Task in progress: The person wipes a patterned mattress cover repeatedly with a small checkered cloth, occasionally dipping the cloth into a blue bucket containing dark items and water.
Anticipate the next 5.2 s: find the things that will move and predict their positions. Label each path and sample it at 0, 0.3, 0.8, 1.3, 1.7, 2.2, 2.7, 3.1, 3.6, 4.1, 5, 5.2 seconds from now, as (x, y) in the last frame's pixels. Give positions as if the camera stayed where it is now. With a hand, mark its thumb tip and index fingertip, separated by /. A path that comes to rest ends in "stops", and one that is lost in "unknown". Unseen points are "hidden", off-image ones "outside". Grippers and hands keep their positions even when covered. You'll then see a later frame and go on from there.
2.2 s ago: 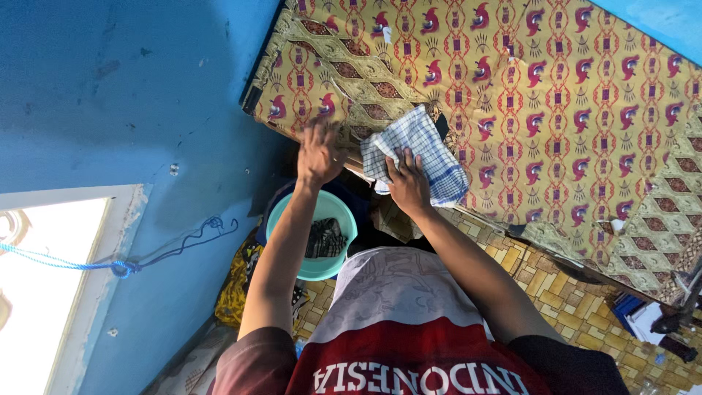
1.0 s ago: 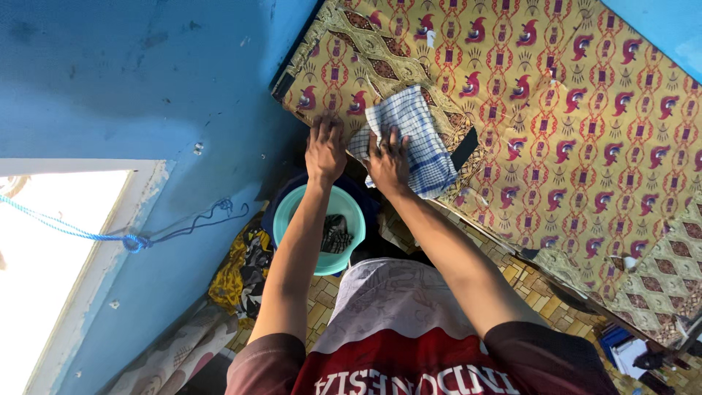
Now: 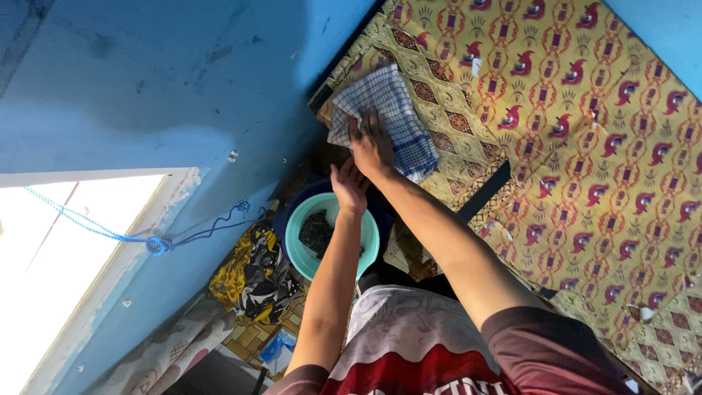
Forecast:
blue and white checkered cloth: (384, 121) (373, 103) (408, 154) (463, 222) (520, 204) (551, 224) (561, 252) (538, 224) (520, 183) (468, 229) (489, 175) (450, 206)
left hand: (332, 167)/(355, 157) (332, 169)/(350, 159) (350, 153)/(354, 151) (363, 162)/(337, 159) (462, 236)/(447, 203) (473, 245)/(466, 210) (473, 244)/(470, 212) (475, 247)/(466, 212) (474, 244)/(467, 220) (435, 207)/(422, 206) (441, 218)/(429, 208) (411, 204)/(407, 200)
right hand: (358, 139)/(355, 115) (343, 113)/(342, 90) (391, 172)/(383, 148) (469, 228)/(465, 213) (498, 209)/(501, 212) (526, 225)/(541, 202) (533, 262)/(544, 241) (509, 235)/(517, 211) (478, 196)/(492, 167) (487, 216)/(475, 215) (468, 193)/(466, 172) (442, 234)/(443, 229)

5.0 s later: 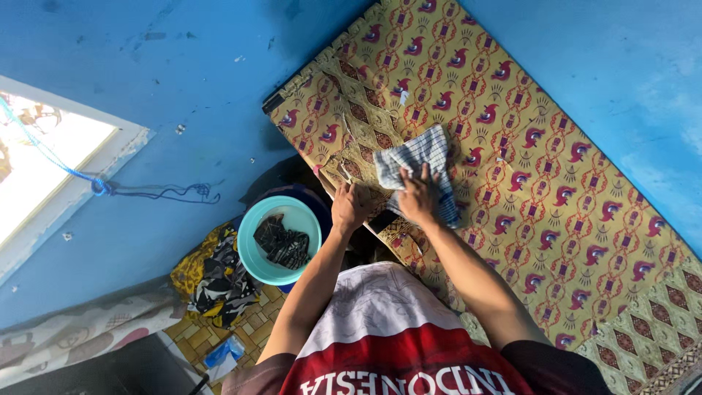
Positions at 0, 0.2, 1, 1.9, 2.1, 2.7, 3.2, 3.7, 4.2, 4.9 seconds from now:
blue and white checkered cloth: (420, 172) (386, 198) (414, 156) (381, 124) (357, 84) (380, 120) (375, 118) (383, 202) (456, 114) (492, 57)
left hand: (371, 204)/(361, 193) (348, 190)/(346, 186) (369, 165)/(360, 142) (378, 164)/(366, 136) (379, 165)/(363, 139) (378, 161)/(366, 146) (362, 166)/(359, 151) (363, 134)/(357, 137) (411, 132)/(404, 86) (412, 129)/(406, 85)
right hand: (400, 187)/(401, 167) (374, 222)/(378, 220) (403, 170)/(404, 144) (383, 142)/(374, 123) (358, 102)/(351, 78) (371, 115)/(382, 123) (375, 136)/(357, 134) (387, 201)/(377, 200) (428, 119)/(448, 88) (464, 55)/(498, 31)

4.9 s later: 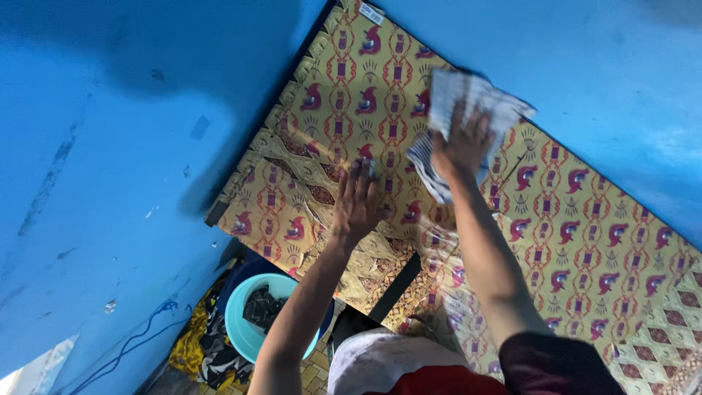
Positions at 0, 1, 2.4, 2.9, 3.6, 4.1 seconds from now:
blue and white checkered cloth: (463, 126) (361, 40) (352, 268) (363, 371) outside outside
left hand: (393, 213)/(375, 170) (404, 206)/(390, 166) (357, 332)/(353, 329) outside outside outside
right hand: (432, 127)/(463, 96) (333, 52)/(342, 6) (351, 287)/(340, 275) (363, 335)/(353, 338) outside outside

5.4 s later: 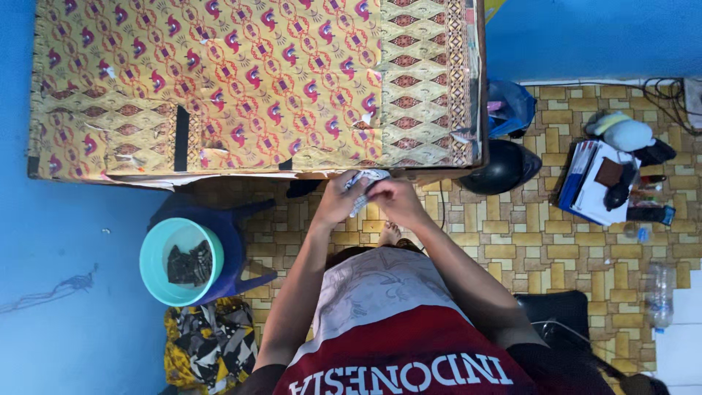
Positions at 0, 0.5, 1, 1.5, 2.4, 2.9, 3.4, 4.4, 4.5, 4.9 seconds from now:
blue and white checkered cloth: (365, 187) (374, 182) (347, 112) (414, 128) (355, 70) (331, 94) (295, 98) (279, 74) (288, 83) (323, 70)
left hand: (367, 180)/(366, 179) (336, 143)/(318, 125) (341, 156)/(329, 128) (340, 151)/(330, 126) (307, 139)/(288, 113) (303, 141)/(289, 118) (294, 136)/(278, 122) (294, 138)/(278, 114) stops
right hand: (368, 201)/(367, 194) (376, 181)/(384, 179) (342, 123)/(349, 87) (399, 137)/(409, 116) (341, 91)/(342, 67) (325, 117)/(319, 99) (291, 123)/(280, 104) (274, 97)/(265, 78) (282, 108)/(272, 90) (312, 91)/(308, 72)

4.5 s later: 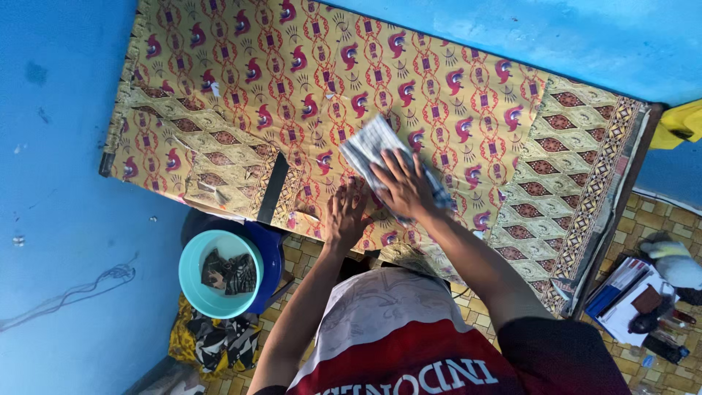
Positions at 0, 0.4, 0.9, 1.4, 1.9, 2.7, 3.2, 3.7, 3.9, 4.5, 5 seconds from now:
blue and white checkered cloth: (393, 166) (437, 168) (437, 206) (464, 230) (553, 234) (556, 233) (572, 202) (597, 157) (605, 148) (580, 213) (580, 204)
left hand: (374, 219)/(366, 188) (376, 220)/(366, 192) (407, 219)/(405, 188) (433, 225)/(443, 197) (471, 234)/(469, 199) (498, 255)/(515, 217) (500, 259)/(515, 216) (507, 261)/(516, 218) (506, 263)/(514, 221) (492, 258)/(505, 219) (503, 252)/(533, 194)
right hand: (377, 190)/(372, 164) (417, 186)/(418, 159) (415, 215)/(429, 190) (445, 232)/(461, 212) (525, 229)/(555, 216) (526, 236)/(553, 216) (544, 204)/(569, 183) (570, 157)/(594, 139) (583, 142)/(607, 123) (552, 216)/(582, 197) (551, 207)/(578, 186)

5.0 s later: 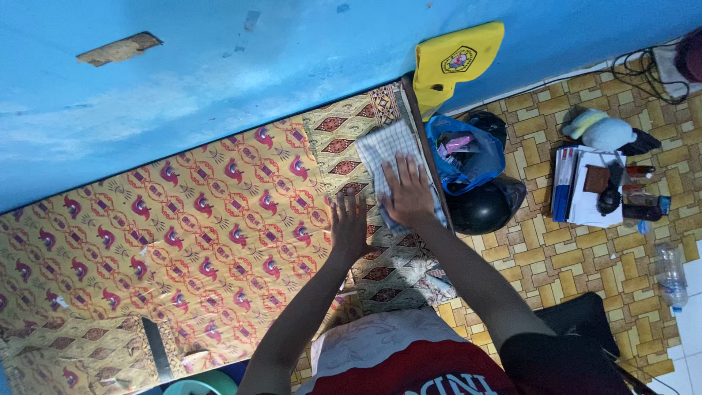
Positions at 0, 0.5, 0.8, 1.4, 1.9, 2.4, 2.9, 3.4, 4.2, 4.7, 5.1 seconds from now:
blue and white checkered cloth: (399, 173) (386, 125) (394, 165) (381, 254) (305, 219) (311, 209) (293, 282) (268, 240) (256, 257) (291, 235) (269, 287)
left hand: (381, 252)/(360, 194) (379, 250)/(358, 193) (373, 239)/(353, 186) (323, 275)/(293, 252) (314, 278)/(303, 257) (274, 311)/(253, 292) (273, 319)/(257, 291) (272, 321)/(253, 292) (266, 315)/(250, 287) (263, 304)/(247, 278) (261, 310)/(245, 283)
right hand: (381, 193)/(386, 162) (367, 135)/(375, 104) (383, 182)/(384, 154) (386, 251)/(386, 251) (303, 246)/(295, 227) (302, 228)/(300, 205) (293, 299)/(282, 278) (267, 266)/(256, 239) (249, 282)/(244, 254) (275, 255)/(282, 226) (261, 308)/(254, 282)

